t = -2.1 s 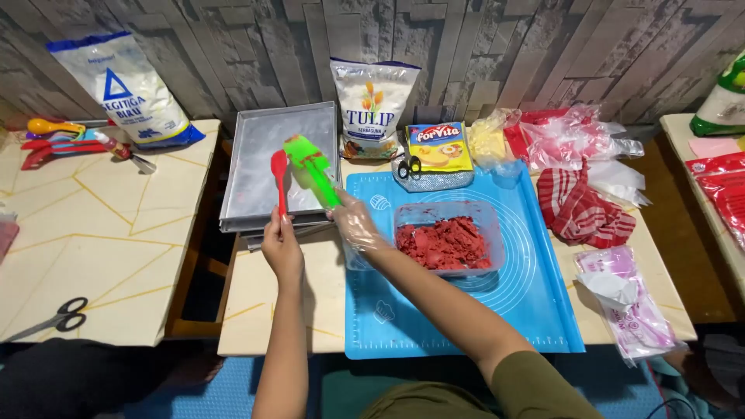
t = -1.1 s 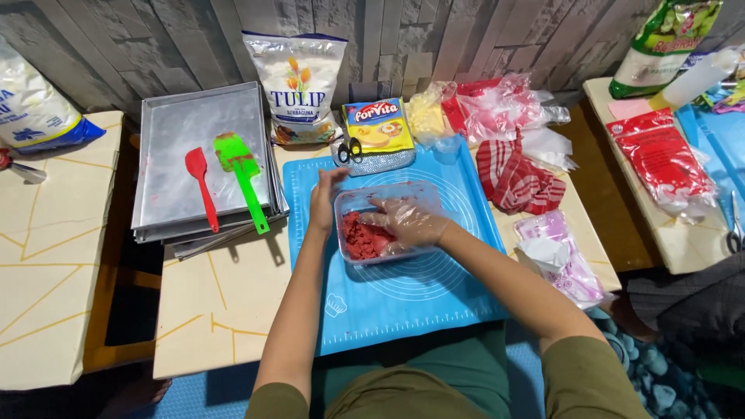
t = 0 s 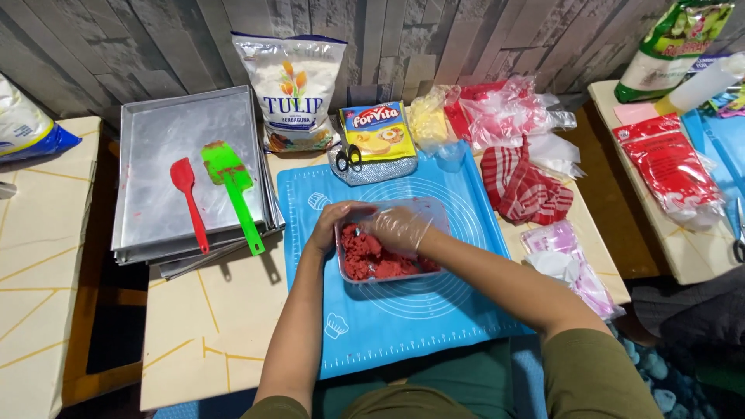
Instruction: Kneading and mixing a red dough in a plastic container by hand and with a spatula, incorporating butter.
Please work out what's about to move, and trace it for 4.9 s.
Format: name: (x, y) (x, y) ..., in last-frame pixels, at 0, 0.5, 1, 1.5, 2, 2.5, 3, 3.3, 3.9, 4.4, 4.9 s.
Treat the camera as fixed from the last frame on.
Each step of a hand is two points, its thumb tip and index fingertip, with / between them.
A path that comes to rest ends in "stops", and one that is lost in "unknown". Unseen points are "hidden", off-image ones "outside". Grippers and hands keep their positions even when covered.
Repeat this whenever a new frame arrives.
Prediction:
red dough: (378, 255) (379, 251) (389, 242) (389, 242) (387, 239) (387, 244) (380, 245) (379, 247) (380, 246) (379, 250) (375, 250)
left hand: (350, 204)/(371, 203) (349, 197)/(370, 196) (450, 305)/(422, 272) (440, 292)/(434, 295) (343, 217)/(339, 203) (353, 224)/(350, 198) (347, 225)/(342, 200) (342, 227)/(341, 203) stops
right hand: (385, 230)/(364, 228) (404, 256)/(389, 226) (412, 217)/(420, 182) (393, 237)/(410, 188) (418, 242)/(403, 211) (423, 243)/(400, 224) (425, 265)/(386, 219) (406, 234)/(390, 224) (419, 253)/(421, 258) (403, 237)/(404, 230) (389, 246)/(389, 261)

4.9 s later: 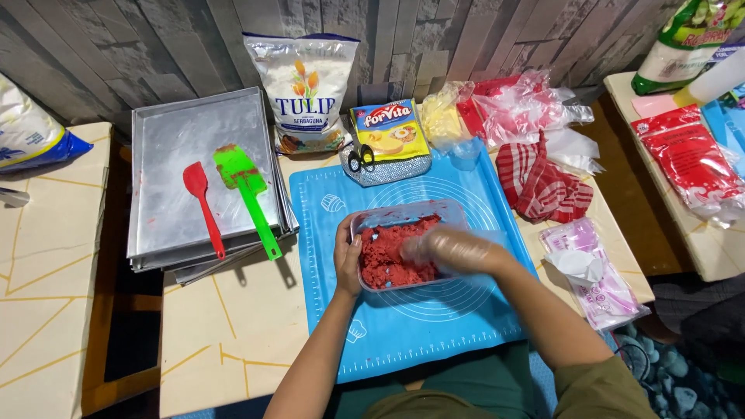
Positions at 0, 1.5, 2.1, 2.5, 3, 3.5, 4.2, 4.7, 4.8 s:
red dough: (395, 256) (409, 245) stops
butter in clear plastic bag: (442, 118) (442, 118) (442, 118) (442, 118) (442, 118) (452, 121) (407, 103) (385, 133) (376, 130)
left hand: (357, 235)/(358, 212) (514, 278)/(494, 269) (513, 259)/(505, 256) (425, 145)/(420, 148) (465, 116)/(431, 100) (468, 132)/(440, 115) (401, 99)/(409, 96) (348, 148)/(367, 119) (333, 147)/(358, 119)
right hand: (411, 252)/(411, 267) (526, 185)/(559, 155) (529, 169)/(565, 136) (557, 138)/(552, 131) (531, 143)/(522, 137) (534, 142)/(523, 135) (548, 146)/(539, 153) (567, 167)/(559, 179) (541, 167)/(534, 178)

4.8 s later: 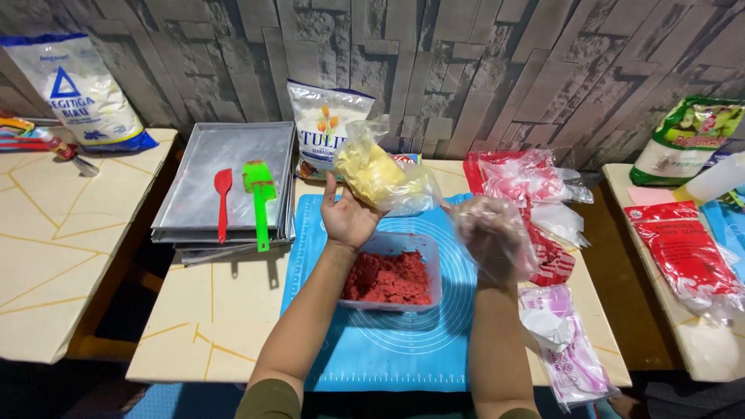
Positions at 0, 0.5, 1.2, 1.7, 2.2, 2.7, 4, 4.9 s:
butter in clear plastic bag: (375, 173) (350, 154) (362, 166) (356, 166) (355, 164) (367, 184) (331, 199) (349, 278)
left hand: (331, 175)/(357, 160) (324, 164)/(336, 141) (324, 161)/(349, 158) (326, 157)/(354, 144) (348, 168)/(367, 148) (357, 169)/(385, 173) (261, 201)/(338, 186) (316, 251)/(347, 267)
right hand: (482, 217)/(476, 226) (430, 185)/(439, 182) (352, 228)/(374, 239) (361, 273)/(376, 258) (362, 198)/(374, 180) (384, 146)/(397, 150) (470, 180)/(464, 179) (381, 283)/(378, 254)

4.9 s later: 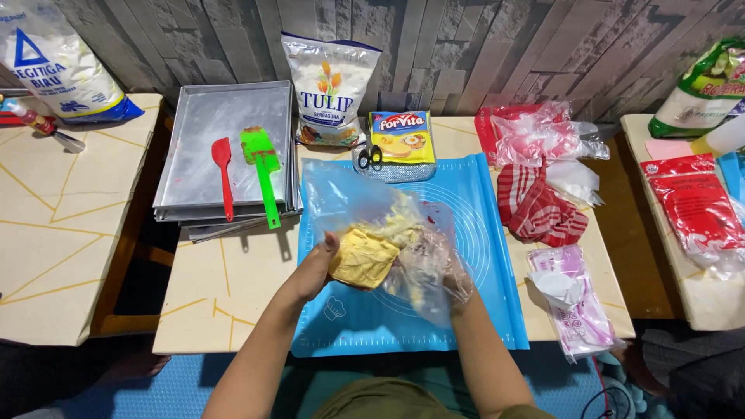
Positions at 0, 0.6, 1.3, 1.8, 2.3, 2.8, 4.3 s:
butter in clear plastic bag: (368, 253) (374, 240) (373, 240) (367, 233) (351, 220) (339, 216) (368, 195)
left hand: (330, 226)/(362, 238) (359, 255)/(364, 230) (362, 267)/(365, 244) (333, 234)/(352, 222) (330, 234)/(337, 214) (303, 228)/(330, 205) (360, 194)/(355, 167)
right hand: (402, 255)/(395, 224) (386, 264)/(396, 230) (394, 260)/(399, 246) (393, 242)/(394, 221) (384, 235)/(391, 231) (418, 245)/(420, 250) (408, 202)/(398, 184)

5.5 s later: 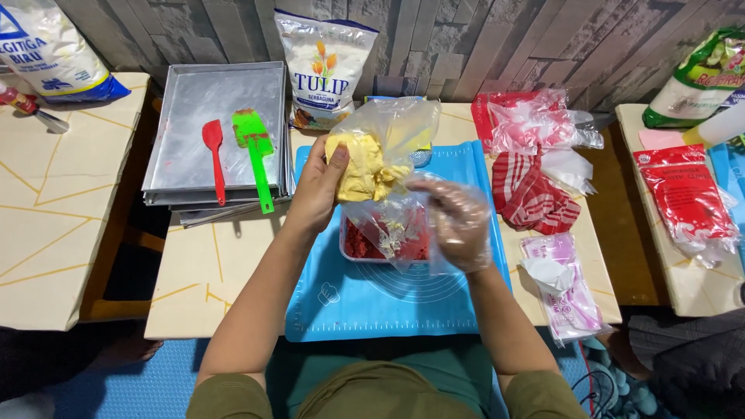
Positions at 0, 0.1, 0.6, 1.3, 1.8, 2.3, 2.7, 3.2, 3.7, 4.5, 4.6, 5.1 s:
butter in clear plastic bag: (361, 166) (363, 170) (355, 176) (361, 178) (365, 185) (319, 177) (271, 169) (349, 178) (362, 177) (366, 200) (364, 199) (355, 177)
small piece of butter: hidden hidden hidden hidden hidden (444, 184) (404, 217) hidden hidden hidden hidden hidden
left hand: (339, 147)/(345, 138) (343, 151)/(348, 142) (335, 159)/(339, 147) (330, 155)/(341, 152) (337, 160)/(352, 155) (280, 162)/(298, 148) (219, 162)/(251, 140) (307, 170)/(336, 152) (344, 184)/(323, 147) (370, 220)/(350, 182) (367, 222)/(347, 177) (361, 194)/(321, 157)
right hand: (434, 198)/(419, 186) (417, 187)/(416, 176) (443, 128)/(472, 91) (419, 185)/(415, 163) (377, 227)/(383, 182) (432, 205)/(436, 165) (443, 219)/(429, 178) (431, 204)/(426, 196) (419, 253)/(421, 253) (469, 227)/(410, 174) (480, 203)/(416, 155) (482, 216)/(456, 213)

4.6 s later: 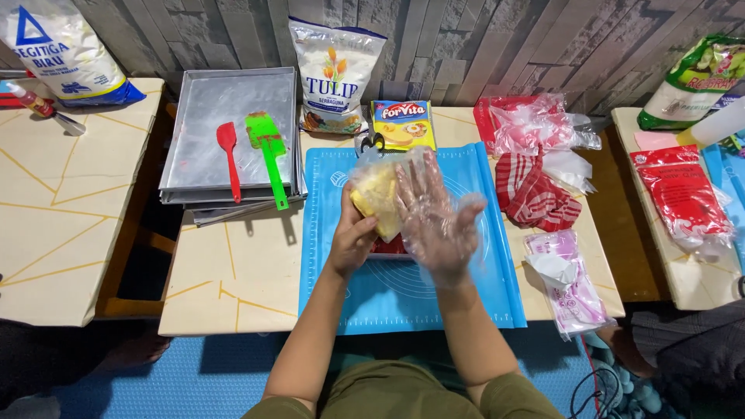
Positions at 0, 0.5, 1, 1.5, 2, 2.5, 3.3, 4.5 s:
butter in clear plastic bag: (377, 196) (366, 175) (376, 174) (356, 214) (354, 187) (393, 218) (407, 207) (404, 225)
left hand: (378, 218)/(358, 176) (373, 192)/(333, 157) (375, 185)/(346, 157) (334, 204)/(332, 184) (340, 189)/(332, 176) (378, 207)/(366, 182) (377, 224)/(409, 201) (381, 210)/(379, 186)
right hand: (491, 196)/(429, 152) (492, 209)/(467, 206) (406, 208)/(441, 196) (463, 197)/(466, 195) (433, 202)/(440, 172) (423, 172)/(434, 177) (444, 177)/(433, 152) (432, 261)/(400, 199)

